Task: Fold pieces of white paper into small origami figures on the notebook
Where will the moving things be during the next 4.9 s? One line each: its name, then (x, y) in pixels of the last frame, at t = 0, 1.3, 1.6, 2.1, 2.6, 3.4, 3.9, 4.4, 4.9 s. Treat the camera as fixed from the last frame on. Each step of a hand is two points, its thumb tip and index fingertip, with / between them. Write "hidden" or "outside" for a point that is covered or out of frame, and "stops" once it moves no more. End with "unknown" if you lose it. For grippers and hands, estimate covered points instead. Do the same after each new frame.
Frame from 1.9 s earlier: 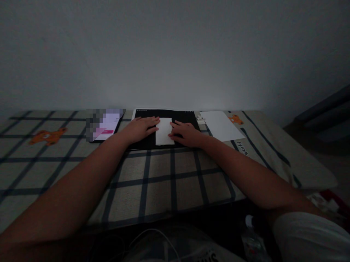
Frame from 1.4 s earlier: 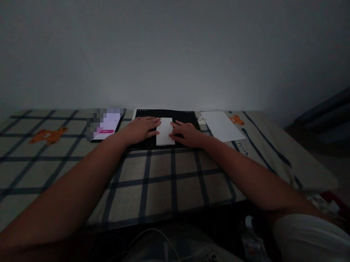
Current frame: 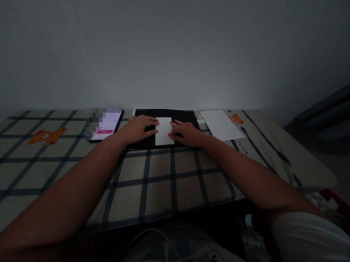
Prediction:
left hand: (158, 130)/(159, 124) (157, 124)/(158, 121) (157, 122)/(158, 122) (158, 132)/(158, 121) (159, 144)/(159, 119) (160, 146)/(157, 131) (160, 145)/(157, 130) (159, 145)/(156, 129) (159, 144)/(160, 125)

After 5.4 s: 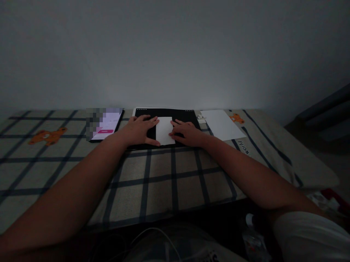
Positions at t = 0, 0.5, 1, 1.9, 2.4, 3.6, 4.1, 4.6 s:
folded white paper: (165, 131) (165, 131) (165, 131) (165, 132) (167, 138) (171, 134) stops
left hand: (160, 144)/(160, 119) (159, 142)/(160, 120) (158, 137)/(159, 122) (162, 132)/(162, 124) (164, 136)/(164, 131) (164, 135)/(167, 134) (162, 131)/(164, 127) (164, 130)/(162, 131)
right hand: (172, 137)/(171, 136) (172, 137)/(170, 136) (172, 137)/(171, 136) (176, 133)/(174, 133) (175, 142)/(173, 136) (178, 136)/(178, 137) stops

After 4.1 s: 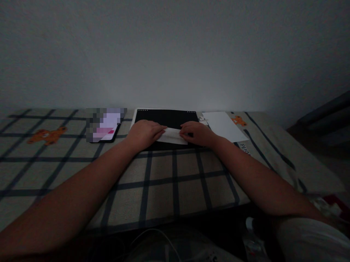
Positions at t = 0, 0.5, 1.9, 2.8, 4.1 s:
folded white paper: (172, 135) (171, 135) (163, 134) stops
right hand: (181, 135)/(179, 137) (180, 136)/(178, 137) (178, 135)/(173, 136) (177, 140)/(169, 137) (177, 140)/(169, 136)

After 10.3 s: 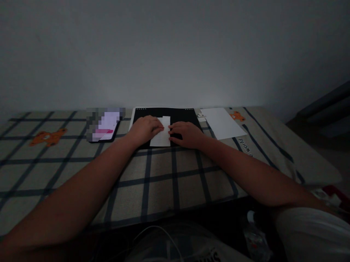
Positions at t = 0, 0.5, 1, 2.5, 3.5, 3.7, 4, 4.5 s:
left hand: (163, 129)/(162, 129) (163, 129)/(164, 127) (162, 129)/(163, 124) (163, 129)/(165, 128) (162, 128)/(164, 121) (162, 128)/(164, 120) (162, 129)/(163, 124) (164, 134)/(161, 133)

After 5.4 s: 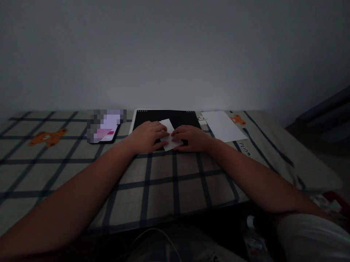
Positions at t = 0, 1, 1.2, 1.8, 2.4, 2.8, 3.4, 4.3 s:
folded white paper: (168, 135) (173, 125) (173, 126) (177, 131) stops
left hand: (167, 143)/(168, 137) (168, 142)/(173, 129) (168, 142)/(170, 133) (172, 145)/(172, 135) (173, 149)/(177, 136) stops
right hand: (175, 149)/(172, 144) (187, 123)/(190, 128) (187, 126)/(191, 132) (179, 131)/(183, 124) (182, 131)/(187, 128) (183, 131)/(180, 123) (185, 131)/(182, 125) (178, 135)/(175, 129)

